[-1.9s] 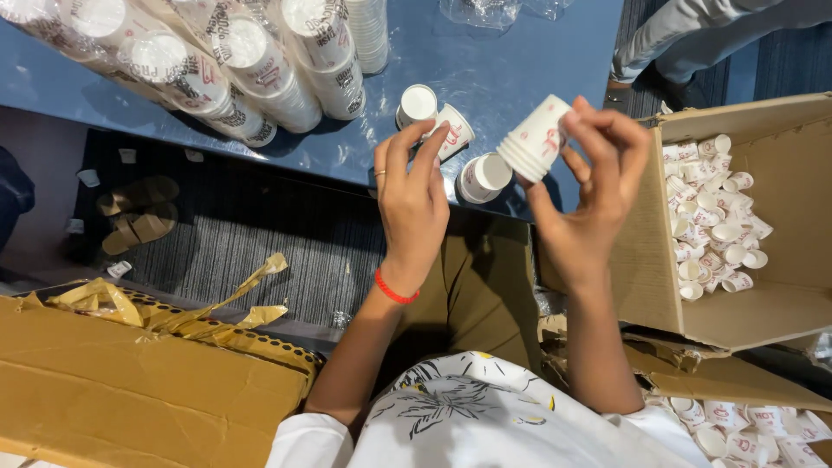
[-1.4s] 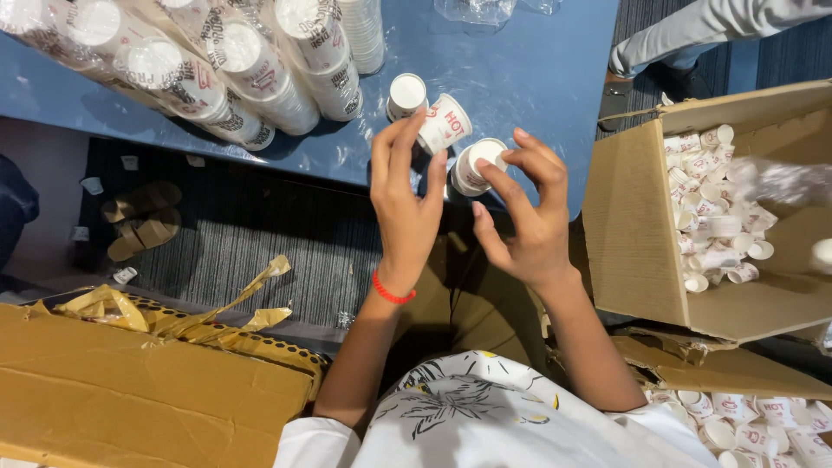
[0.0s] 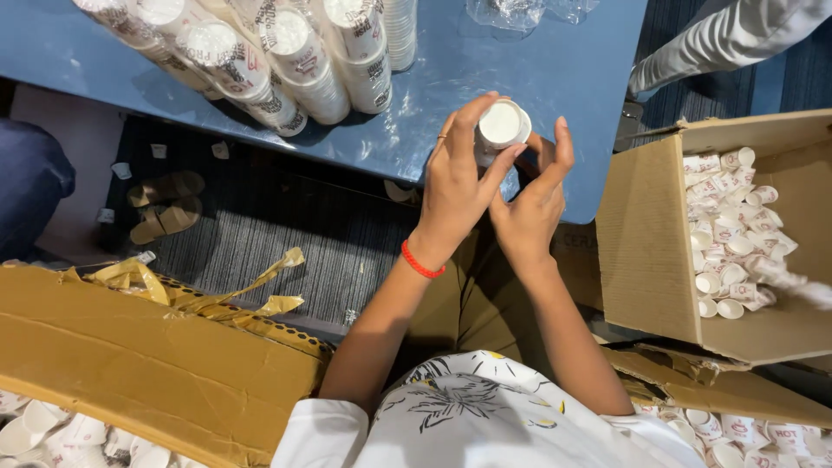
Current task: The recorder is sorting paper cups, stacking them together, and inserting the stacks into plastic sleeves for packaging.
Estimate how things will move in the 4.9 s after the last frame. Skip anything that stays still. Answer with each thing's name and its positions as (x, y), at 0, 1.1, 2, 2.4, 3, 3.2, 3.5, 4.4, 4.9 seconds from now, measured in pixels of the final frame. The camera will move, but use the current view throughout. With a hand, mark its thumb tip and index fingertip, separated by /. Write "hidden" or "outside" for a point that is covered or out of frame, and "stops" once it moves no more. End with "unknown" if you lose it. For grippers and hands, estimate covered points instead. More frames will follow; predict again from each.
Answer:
tall stack of paper cups: (499, 134) hidden hidden (494, 171) stops
short stack of red-logo cups: hidden outside outside outside (371, 310) (430, 253) (435, 245) (430, 229) (431, 229)
short stack of HOT cups: hidden hidden hidden outside (405, 366) (453, 304) (449, 300) (436, 290) (436, 292)
HOT paper cup: hidden hidden hidden outside (484, 259) (494, 242) (468, 263) (445, 261) (448, 262)
small stack of paper cups: hidden hidden outside outside (535, 250) (549, 237) (515, 246) (598, 180) (514, 157)
small stack of paper cups: hidden hidden hidden hidden (488, 311) (505, 285) (491, 285) (485, 252) (486, 255)
left hand: (524, 148)/(496, 95) outside outside outside (373, 356)/(364, 281) (411, 284)/(419, 231) (408, 269)/(424, 219) (398, 267)/(418, 208) (402, 267)/(419, 209)
right hand: (489, 163)/(565, 123) (279, 402)/(276, 396) outside outside (505, 286)/(510, 240) (517, 268)/(534, 239) (502, 273)/(516, 262) (595, 207)/(644, 186) (514, 170)/(530, 147)

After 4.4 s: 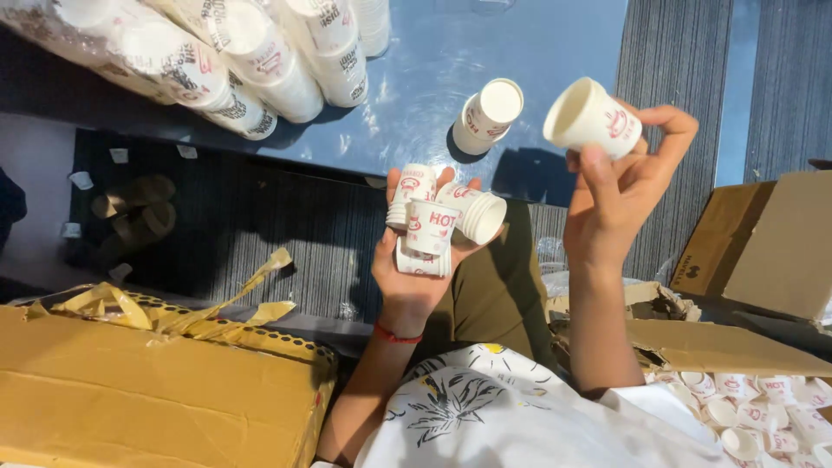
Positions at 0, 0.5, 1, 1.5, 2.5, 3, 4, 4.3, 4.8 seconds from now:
tall stack of paper cups: (486, 117) (486, 117) (486, 117) (486, 117) (486, 117) (486, 117) (486, 117) (513, 116) (501, 111)
short stack of red-logo cups: (411, 192) (413, 193) (414, 196) (418, 198) (421, 203) (429, 208) (415, 204) (540, 96) hidden
short stack of HOT cups: (424, 259) (424, 261) (426, 265) (429, 265) (433, 257) (438, 264) (552, 197) (551, 202) (589, 158)
HOT paper cup: (430, 226) (434, 227) (434, 228) (438, 232) (468, 203) (551, 166) hidden hidden hidden
small stack of paper cups: (593, 120) (499, 99) (504, 123) hidden hidden hidden hidden hidden hidden
small stack of paper cups: (473, 212) (474, 215) (478, 217) (525, 210) (514, 103) hidden hidden hidden hidden
left hand: (380, 237)/(396, 170) (385, 237)/(397, 172) (387, 238)/(397, 174) (391, 239)/(401, 174) (397, 241)/(400, 176) (403, 247)/(408, 179) (403, 220)/(379, 177) (539, 137)/(479, 77) (519, 148)/(479, 82)
right hand: (590, 151)/(643, 122) (500, 115)/(516, 85) (510, 172)/(526, 142) (530, 234)/(570, 193) (480, 228)/(510, 193) (514, 188)/(561, 164) (554, 225)/(596, 179) (564, 224)/(590, 179) (583, 183)/(633, 142)

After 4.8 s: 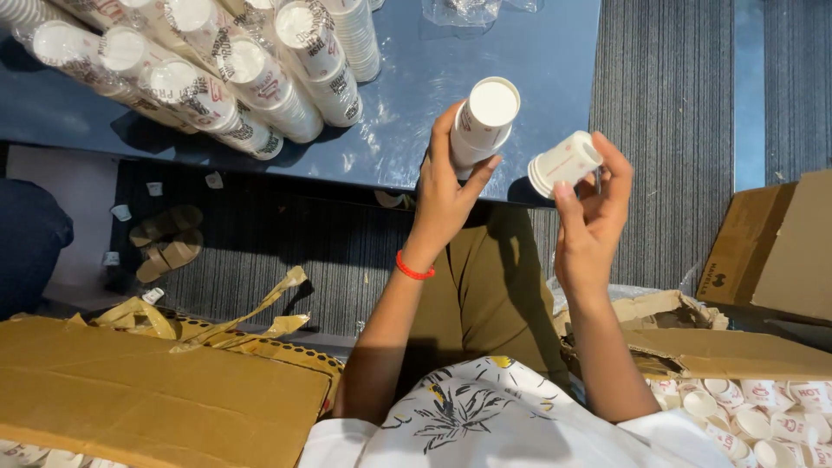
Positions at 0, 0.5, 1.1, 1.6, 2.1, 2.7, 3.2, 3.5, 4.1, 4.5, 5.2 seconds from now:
short stack of HOT cups: (564, 164) (471, 239) (452, 209) (418, 222) (413, 236) (420, 188) (365, 169) (348, 137) (356, 143) stops
clear plastic sleeve: (460, 13) (460, 13) (460, 13) (460, 13) (460, 13) (460, 13) (460, 13) (460, 13) (460, 13) (601, 3) (578, 284)
left hand: (499, 159)/(457, 104) (441, 232)/(455, 208) (480, 202)/(446, 137) (386, 208)/(423, 199) (423, 220)/(419, 195) (447, 174)/(425, 131) (332, 188)/(360, 139) (354, 178)/(323, 141) (405, 209)/(378, 185) (437, 226)/(435, 217) (492, 249)/(506, 245)
right hand: (560, 187)/(603, 147) (469, 252)/(474, 235) (480, 122)/(512, 75) (455, 248)/(482, 211) (474, 219)/(478, 189) (508, 166)/(564, 118) (372, 201)/(373, 174) (366, 168)/(350, 123) (532, 45)/(499, 29) (652, 31)/outside (552, 228)/(547, 222)

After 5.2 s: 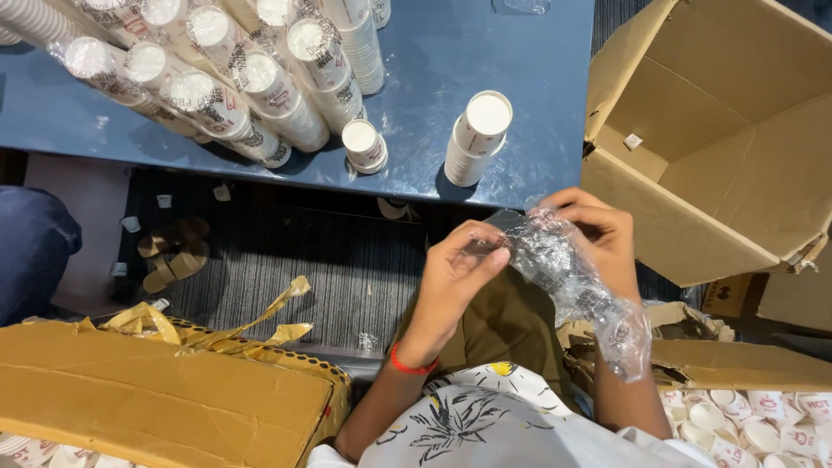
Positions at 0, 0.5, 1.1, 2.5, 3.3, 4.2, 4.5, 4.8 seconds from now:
tall stack of paper cups: (477, 139) (477, 139) (477, 139) (491, 142) (497, 121) (503, 178) (505, 181) (488, 198)
clear plastic sleeve: (572, 279) (531, 227) (560, 160) (514, 122) (495, 116) (509, 186) (501, 182) (486, 198)
left hand: (490, 248)/(503, 245) (467, 193)/(409, 168) (448, 150)/(458, 99) (444, 179)/(454, 142) (488, 209)/(477, 212) (519, 206)/(501, 181) (523, 206)/(499, 184) (477, 185)/(462, 193)
right hand: (547, 228)/(542, 222) (554, 175)/(556, 153) (513, 145)/(528, 104) (500, 173)/(507, 163) (520, 176)/(535, 186) (513, 225)/(522, 185) (479, 235)/(501, 184) (494, 238)/(547, 208)

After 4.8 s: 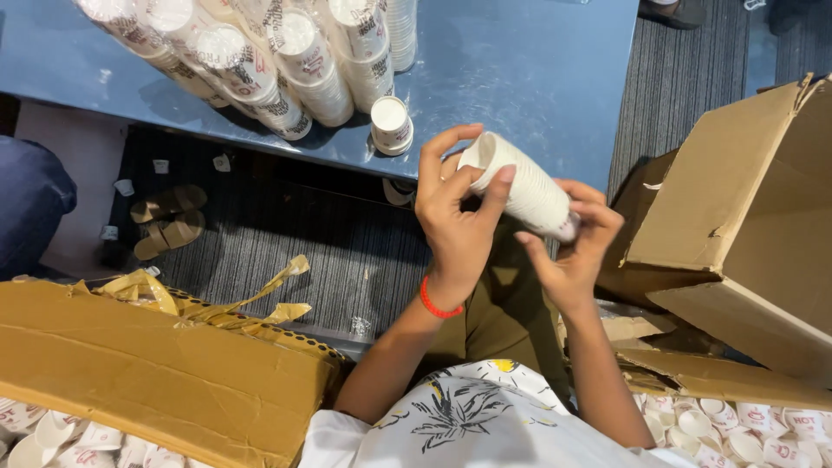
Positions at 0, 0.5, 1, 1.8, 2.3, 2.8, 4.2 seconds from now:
tall stack of paper cups: (523, 189) (491, 112) (412, 37) (412, 37) hidden hidden hidden
short stack of HOT cups: (391, 125) (391, 125) (391, 119) (479, 91) stops
clear plastic sleeve: (523, 189) (490, 113) (412, 35) (412, 35) hidden hidden hidden
left hand: (520, 173)/(499, 181) (463, 258)/(442, 242) (442, 279)/(430, 269) (419, 389)/(396, 354) outside (274, 454)/(269, 413) (207, 399)/(198, 360)
right hand: (520, 231)/(583, 205) (483, 131)/(518, 88) (391, 141)/(404, 99) (317, 324)/(312, 305) (297, 465)/(297, 453) (297, 465)/(307, 449) outside

